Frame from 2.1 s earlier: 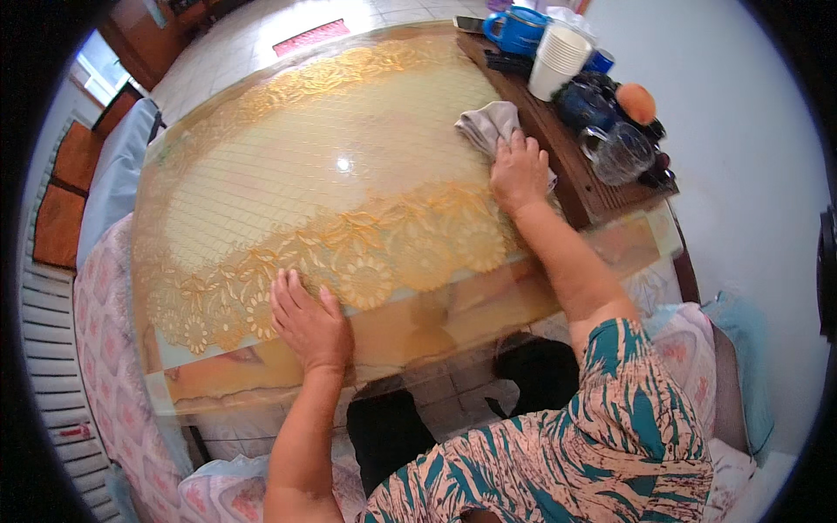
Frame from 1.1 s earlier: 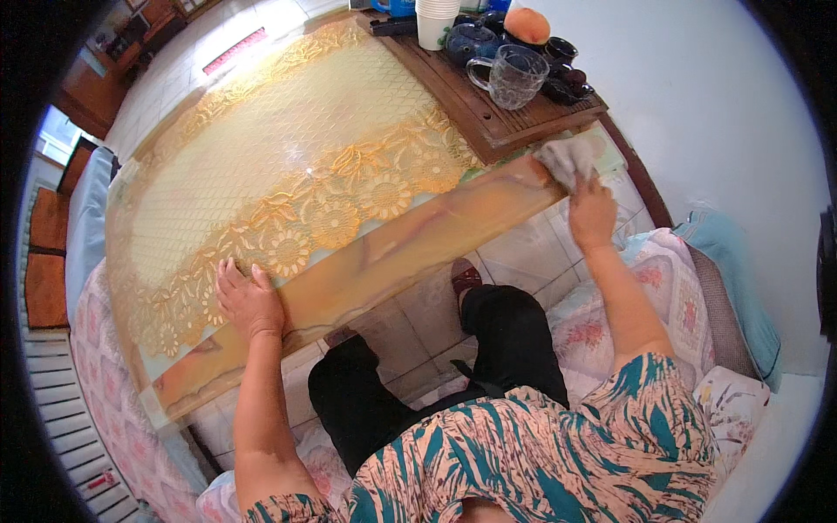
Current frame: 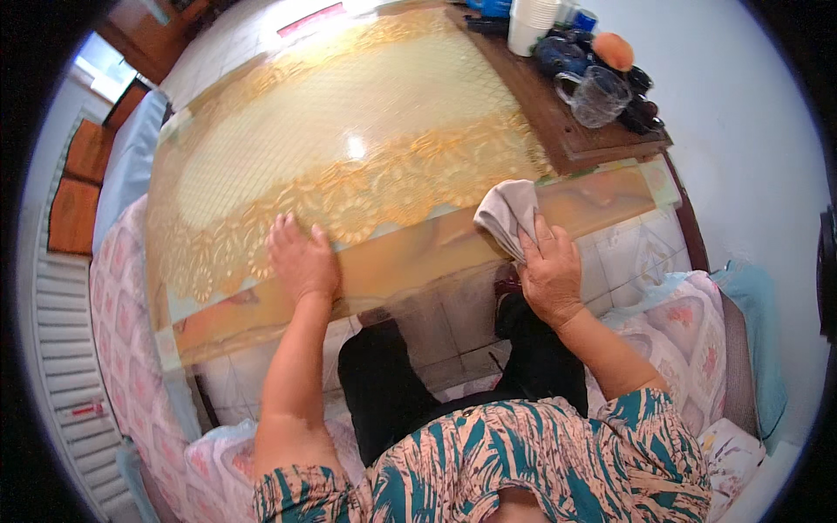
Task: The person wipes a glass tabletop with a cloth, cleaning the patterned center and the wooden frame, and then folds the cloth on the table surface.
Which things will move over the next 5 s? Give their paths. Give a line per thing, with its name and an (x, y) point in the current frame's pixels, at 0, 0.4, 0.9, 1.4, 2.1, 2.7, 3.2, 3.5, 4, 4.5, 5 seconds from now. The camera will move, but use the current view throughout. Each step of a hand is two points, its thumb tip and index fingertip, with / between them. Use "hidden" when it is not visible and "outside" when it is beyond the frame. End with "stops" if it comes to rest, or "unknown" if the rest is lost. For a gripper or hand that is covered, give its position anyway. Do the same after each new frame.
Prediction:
light gray cloth: (510, 216) (433, 182) (537, 171) (378, 208) (365, 236) (434, 198) (191, 276) (220, 236) (403, 237) (189, 322) (197, 315)
left hand: (315, 232)/(287, 219) (324, 227)/(293, 215) (329, 222)/(298, 209) (306, 253)/(293, 238) (342, 249)/(332, 219) (462, 213)/(437, 181) (208, 269)/(185, 270) (242, 225)/(222, 220) (421, 258)/(403, 228) (206, 325)/(185, 325) (220, 319)/(196, 314)
right hand: (523, 265)/(526, 238) (442, 217)/(430, 182) (518, 197)/(526, 177) (364, 242)/(374, 231) (495, 206)/(499, 172) (498, 214)/(501, 175) (502, 217)/(504, 176) (507, 216)/(508, 175) (512, 210)/(511, 172) (482, 223)/(468, 184) (350, 307)/(323, 267)

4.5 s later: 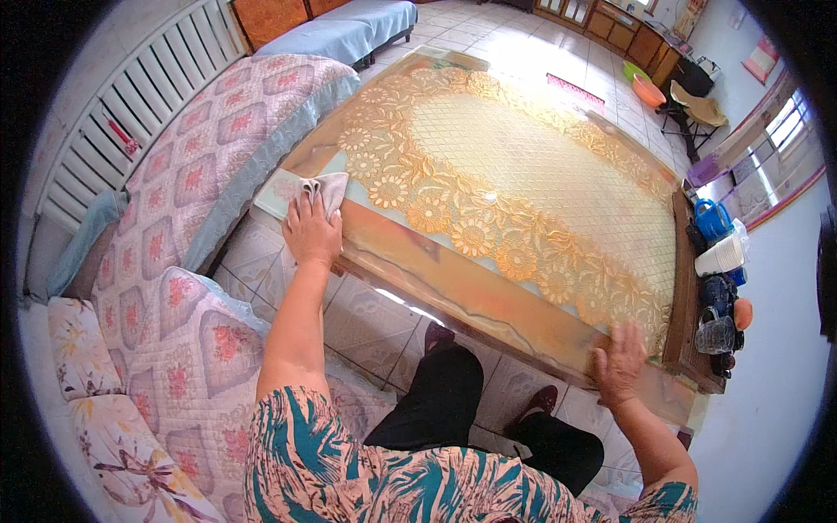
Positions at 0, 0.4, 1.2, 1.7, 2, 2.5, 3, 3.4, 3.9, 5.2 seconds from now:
light gray cloth: (320, 196) (343, 202) (402, 141) (282, 173) (285, 181) (430, 129) (591, 229) (355, 121) (280, 172) (643, 254)
left hand: (333, 215)/(313, 194) (360, 227)/(342, 200) (422, 149)/(404, 125) (295, 178)/(278, 164) (298, 194)/(278, 180) (449, 137)/(428, 112) (602, 245)/(606, 225) (374, 128)/(362, 109) (291, 182)/(274, 169) (646, 275)/(651, 252)
right hand: (597, 352)/(614, 322) (490, 330)/(499, 287) (498, 339)/(513, 292) (499, 335)/(511, 289) (495, 333)/(508, 287) (487, 336)/(502, 293) (491, 342)/(507, 299) (497, 342)/(511, 295) (490, 335)/(506, 290) (577, 382)/(585, 341)

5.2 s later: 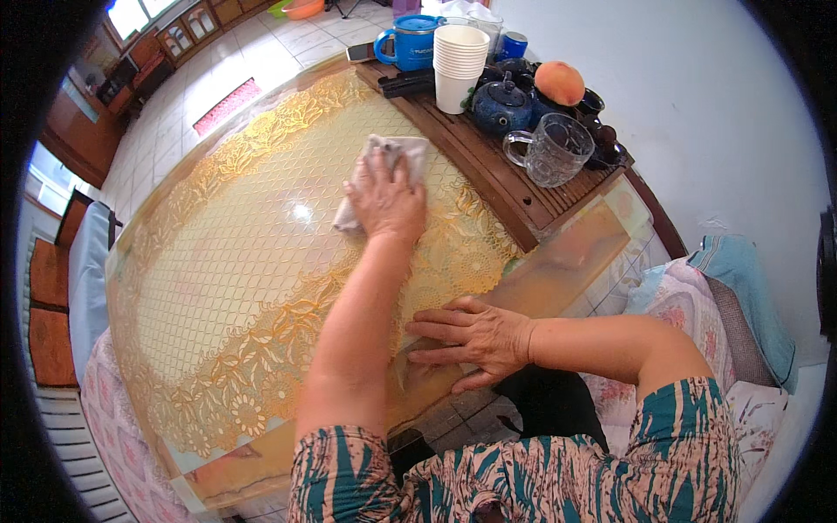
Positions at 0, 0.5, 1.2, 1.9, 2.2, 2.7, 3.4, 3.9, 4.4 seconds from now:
light gray cloth: (387, 170) (366, 273) (234, 408) (277, 427) (287, 417) (175, 396) (159, 342) (154, 303) (142, 277)
left hand: (413, 181)/(393, 154) (376, 308)/(375, 273) (256, 422)/(232, 401) (307, 444)/(280, 421) (316, 438)/(292, 416) (195, 415)/(174, 393) (175, 358)/(160, 338) (158, 332)/(157, 308) (147, 298)/(144, 273)
right hand: (458, 390)/(416, 356) (458, 379)/(417, 347) (465, 370)/(429, 333) (501, 386)/(471, 360) (364, 390)/(347, 347) (368, 403)/(364, 348) (244, 420)/(240, 380) (235, 419)/(242, 378) (229, 409)/(233, 377)

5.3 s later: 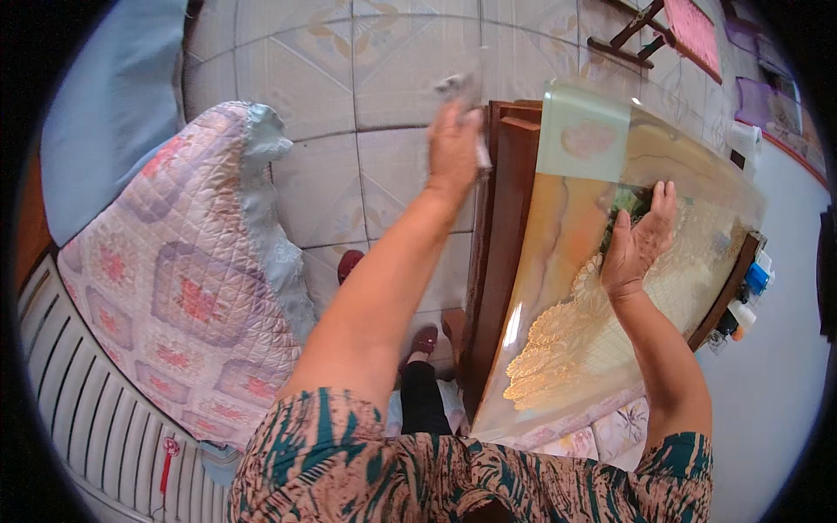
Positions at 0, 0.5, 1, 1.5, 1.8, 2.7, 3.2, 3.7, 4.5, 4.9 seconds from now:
light gray cloth: (464, 111) (461, 302) (472, 186) (458, 351) (455, 385) (459, 382) (462, 379) (461, 390) (485, 83) (495, 76)
left hand: (465, 113)/(457, 94) (465, 303)/(468, 296) (479, 193)/(481, 191) (460, 355)/(465, 350) (456, 372)/(459, 372) (519, 152)/(516, 112) (468, 384)/(472, 377) (464, 389)/(470, 392) (505, 126)/(511, 112) (494, 129)/(500, 118)
right hand: (619, 210)/(663, 181) (627, 220)/(667, 187) (630, 207)/(664, 179) (635, 192)/(659, 163) (648, 182)/(656, 155) (628, 197)/(658, 168) unknown

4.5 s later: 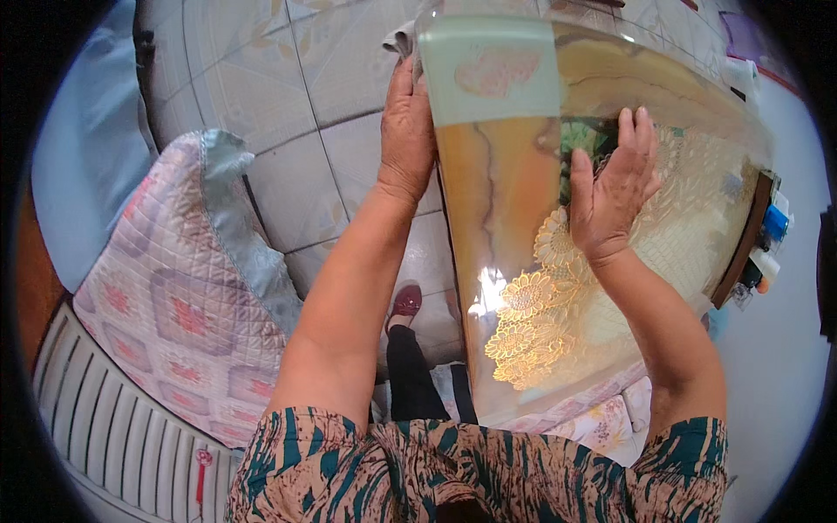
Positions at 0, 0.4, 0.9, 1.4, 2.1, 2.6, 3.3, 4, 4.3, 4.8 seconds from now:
light gray cloth: (403, 50) (413, 39) (420, 59) (442, 70) (459, 79) (446, 83) (417, 85) (448, 92) (475, 67) (623, 75)
left hand: (433, 87)/(443, 72) (419, 93)/(432, 80) (407, 87)/(410, 80) (423, 76)/(428, 81) (456, 82)/(453, 89) (441, 82)/(438, 92) (414, 99)/(409, 100) (458, 97)/(450, 104) (472, 66)/(466, 75) (621, 78)/(611, 83)
right hand: (573, 153)/(628, 113) (568, 159)/(627, 113) (566, 164)/(624, 117) (697, 122)/(717, 143) (697, 123)/(713, 146) (695, 124)/(713, 148) (718, 133)/(715, 155) (704, 125)/(716, 148) (687, 119)/(711, 141) (681, 115)/(709, 141)

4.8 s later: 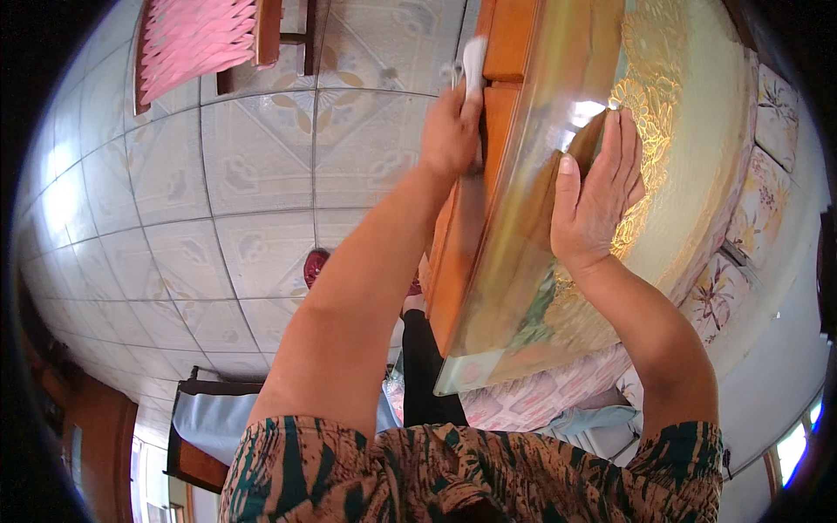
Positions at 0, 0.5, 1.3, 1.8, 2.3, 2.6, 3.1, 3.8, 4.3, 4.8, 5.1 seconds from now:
light gray cloth: (469, 78) (445, 271) (466, 56) outside outside outside outside (650, 4) (642, 23) hidden outside
left hand: (477, 101)/(476, 97) (447, 302)/(444, 277) (485, 71)/(466, 67) outside outside outside outside outside (615, 20)/(639, 32) unknown
right hand: (566, 159)/(618, 115) (565, 160)/(617, 117) (538, 169)/(592, 123) (534, 172)/(585, 124) (541, 167)/(575, 118) (532, 166)/(561, 116) (550, 180)/(575, 130) (537, 191)/(578, 172) (479, 150)/(538, 158) (333, 93)/(372, 87) (447, 41)/(488, 50)

